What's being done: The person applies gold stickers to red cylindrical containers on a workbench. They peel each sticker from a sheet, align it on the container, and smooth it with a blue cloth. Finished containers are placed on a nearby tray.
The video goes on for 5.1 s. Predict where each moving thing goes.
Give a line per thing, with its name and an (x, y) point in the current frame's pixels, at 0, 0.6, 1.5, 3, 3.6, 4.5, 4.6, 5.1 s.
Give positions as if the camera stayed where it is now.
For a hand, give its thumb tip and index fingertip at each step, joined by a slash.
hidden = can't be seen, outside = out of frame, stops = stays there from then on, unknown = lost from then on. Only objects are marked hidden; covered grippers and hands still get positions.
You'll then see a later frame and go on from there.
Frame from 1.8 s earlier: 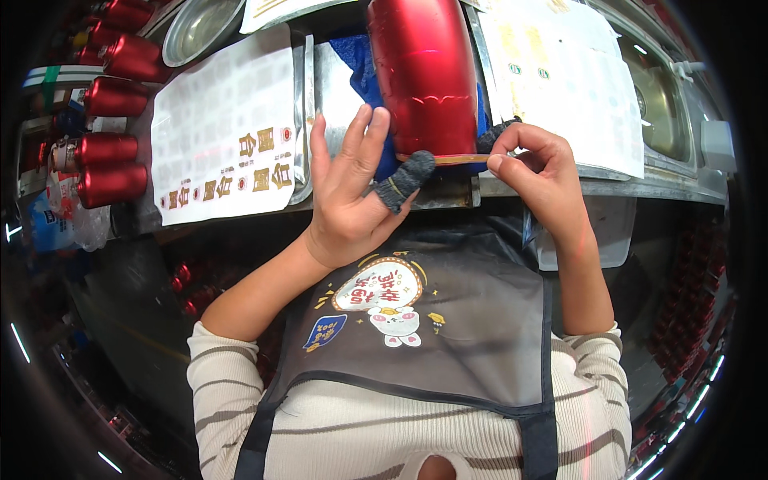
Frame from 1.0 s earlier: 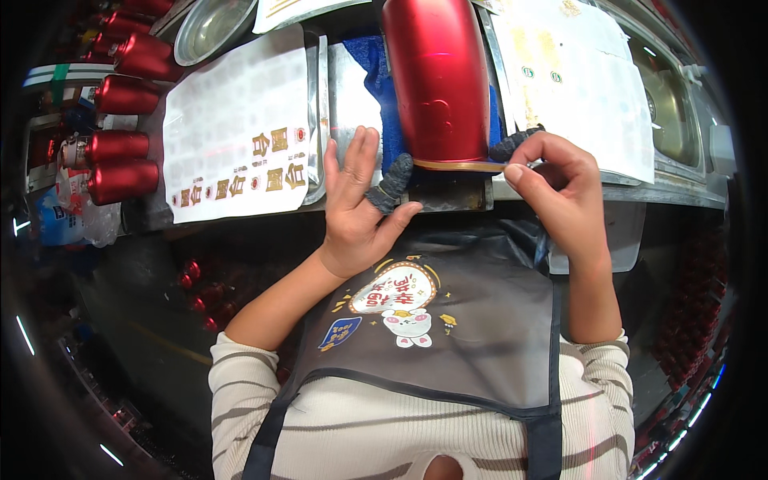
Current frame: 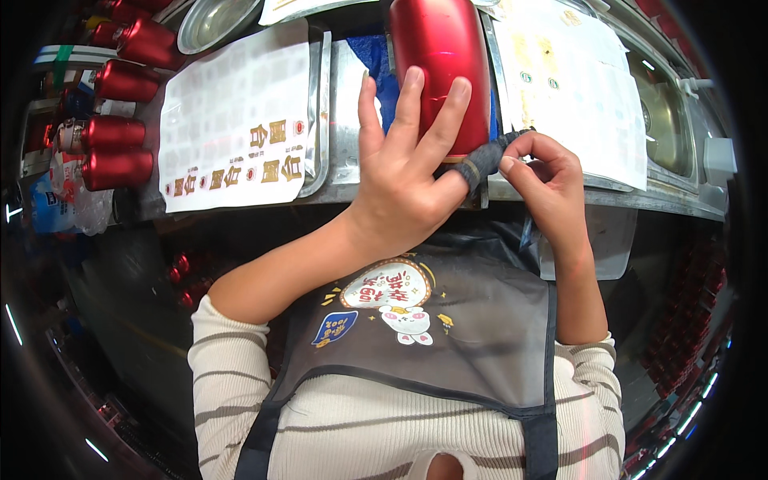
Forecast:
red bottle: (442, 62) (442, 62) (447, 73) (451, 73) (455, 70) (452, 74) (453, 73) (446, 65)
thin gold strip sticker: (456, 158) (457, 162) (446, 161) (459, 162) (463, 158) (468, 160) (472, 158) (462, 160)
small dark blue scraper: (528, 228) (524, 237) (512, 230) (480, 193) (468, 224) (465, 221) (466, 222) (504, 220)
left hand: (452, 173)/(468, 146) (406, 195)/(407, 162) (429, 177)/(420, 124) (409, 194)/(405, 154) (407, 188)/(410, 135) (403, 191)/(420, 160) (408, 191)/(425, 162) (448, 182)/(447, 172)
right hand: (500, 162)/(505, 165) (499, 163)/(504, 169) (486, 160)/(491, 164) (434, 160)/(484, 123) (459, 154)/(485, 125) (449, 157)/(483, 123) (457, 156)/(483, 123) (512, 164)/(509, 140)

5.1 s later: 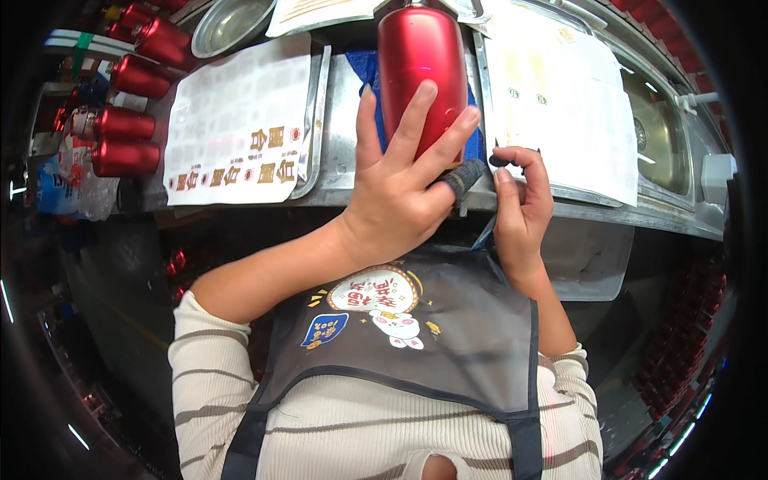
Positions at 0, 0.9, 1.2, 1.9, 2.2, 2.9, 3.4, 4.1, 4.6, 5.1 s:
red bottle: (422, 77) (431, 78) (424, 85) (424, 93) (427, 94) (431, 84) (428, 79) stops
thin gold strip sticker: (444, 170) (422, 173) (436, 166) (426, 178) (434, 182) (434, 174) (436, 165) (432, 162) stops
gold square-seal sticker: hidden hidden (567, 31) (567, 31) (553, 34) (553, 9) outside (418, 35) stops
small dark blue scraper: (486, 232) hidden hidden (576, 91) (571, 64) (579, 49) (581, 95) (510, 126) (501, 142) (499, 141)
left hand: (431, 192)/(430, 182) (448, 168)/(428, 85) (406, 167)/(379, 88) (438, 190)/(375, 81) (445, 194)/(377, 77) (451, 180)/(406, 74) (453, 177)/(398, 66) (420, 78)/(395, 71) (417, 71)/(396, 69) (419, 65)/(395, 68)
right hand: (496, 176)/(493, 153) (457, 221)/(442, 197) (421, 214)/(411, 196) (579, 58)/(577, 59) (557, 37)/(562, 30) (563, 14)/(567, 16) (492, 47)/(499, 30) (456, 45)/(474, 35) (446, 69)/(474, 45) (442, 69)/(473, 45)

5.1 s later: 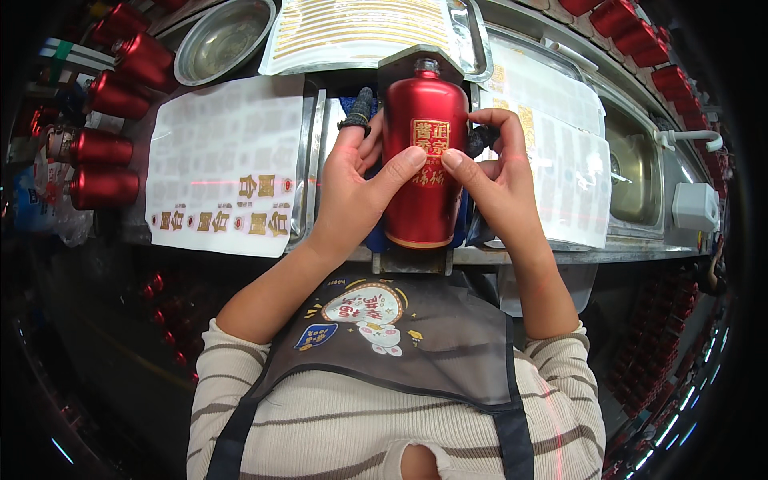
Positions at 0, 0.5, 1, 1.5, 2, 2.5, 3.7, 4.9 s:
gold square-seal sticker: (430, 150) (430, 151) (432, 153) (431, 159) (429, 158) (432, 158) (412, 145) (422, 171)
small dark blue scraper: (479, 228) (474, 228) (471, 229) (476, 226) (471, 228) (477, 228) (407, 154) (437, 248)
left hand: (421, 153)/(394, 140) (424, 152)/(401, 132) (423, 157)/(402, 117) (417, 154)/(399, 114) (426, 164)/(405, 122) (414, 156)/(397, 117) (392, 162)/(398, 155) (422, 244)/(398, 165)
right hand: (442, 156)/(472, 118) (441, 154)/(474, 119) (439, 154)/(473, 122) (454, 147)/(477, 119) (445, 154)/(477, 121) (461, 142)/(475, 120) (432, 168)/(422, 176) (459, 225)/(454, 213)

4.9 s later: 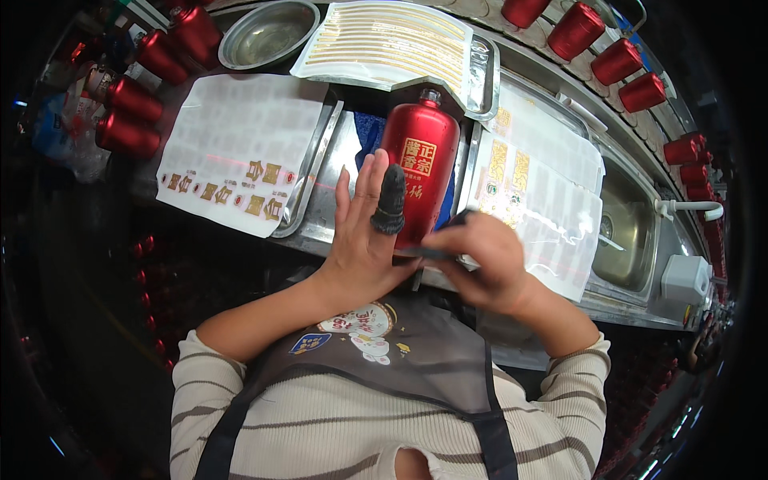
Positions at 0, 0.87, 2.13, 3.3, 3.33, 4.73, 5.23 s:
red bottle: (419, 172) (425, 173) (443, 186) (425, 178) (424, 177) (416, 182) (415, 184)
thin gold strip sticker: hidden (408, 244) (423, 257) (405, 250) (403, 250) (393, 257) (390, 259)
gold two-character logo sticker: (270, 174) (270, 174) (264, 130) (202, 103) (198, 104) (413, 167) (414, 167)
small dark blue scraper: (420, 252) (446, 263) (472, 265) (439, 303) (433, 307) (437, 257) (431, 257)
left hand: (407, 259)/(397, 164) (407, 253)/(395, 186) (254, 109)/(219, 97) (189, 89)/(178, 95) (188, 88)/(177, 96) (425, 124)/(428, 101) (428, 121)/(420, 104)
right hand: (445, 234)/(442, 218) (445, 214)/(465, 191) (468, 212)/(474, 195) (430, 255)/(471, 199) (419, 262)/(469, 194) (425, 198)/(460, 163) (425, 197)/(461, 162)

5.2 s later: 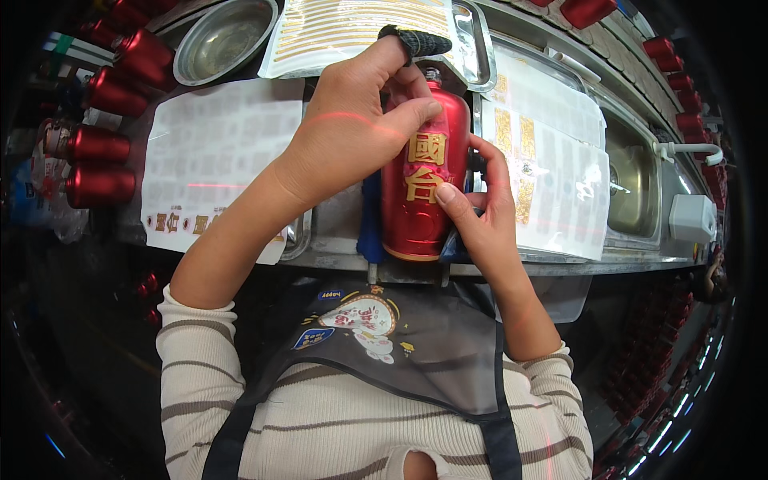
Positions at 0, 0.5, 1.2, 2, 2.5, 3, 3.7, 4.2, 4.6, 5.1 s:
gold two-character logo sticker: (425, 160) (426, 159) (432, 153) (435, 154) (438, 156) (435, 158) (434, 160) (440, 167) (434, 157) (436, 154)
small dark blue scraper: (454, 246) (457, 248) (462, 243) (454, 229) (481, 216) (470, 208) (470, 188) (477, 183) (473, 187) (472, 246)
left hand: (431, 105)/(417, 86) (427, 108)/(427, 84) (429, 201)/(393, 141) (435, 197)/(396, 131) (431, 158)/(393, 109) (425, 137)/(399, 108) (429, 106)/(412, 98) (446, 105)/(404, 98) (431, 102)/(400, 101) (422, 184)/(394, 148)
right hand: (438, 186)/(466, 138) (437, 192)/(467, 139) (436, 184)/(470, 131) (441, 173)/(443, 114) (464, 148)/(479, 106) (455, 139)/(472, 107) (452, 114)/(466, 102) (462, 109)/(464, 98) (448, 112)/(465, 95) (454, 179)/(480, 121)

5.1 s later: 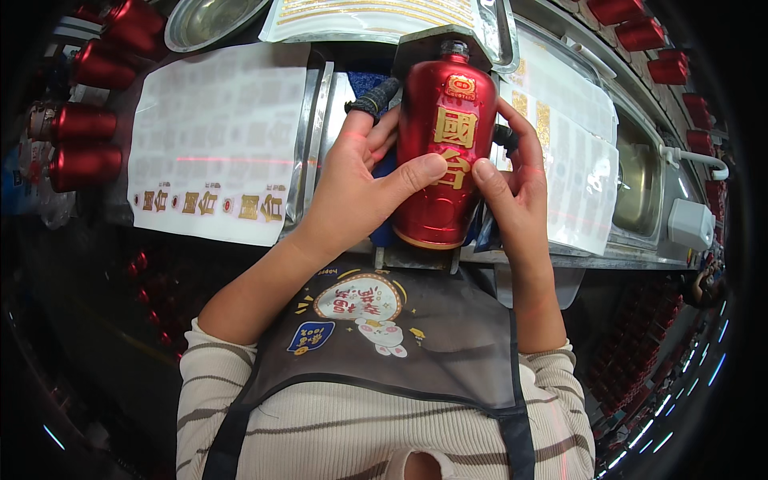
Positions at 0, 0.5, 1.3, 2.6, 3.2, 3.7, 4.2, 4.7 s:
small dark blue scraper: (486, 230) (524, 193) (442, 100) (462, 234) (470, 241) (464, 241) (479, 235) (442, 106)
left hand: (440, 162)/(408, 121) (449, 185)/(406, 120) (444, 180)/(409, 114) (422, 212)/(421, 171) (453, 156)/(420, 133) (444, 161)/(409, 136) (448, 119)/(428, 96) (402, 232)/(410, 182)
right hand: (473, 159)/(500, 101) (534, 130)/(515, 121) (473, 140)/(456, 114) (468, 167)/(489, 155) (472, 173)/(498, 154) (461, 175)/(489, 157) (474, 167)/(495, 148) (465, 146)/(458, 126)

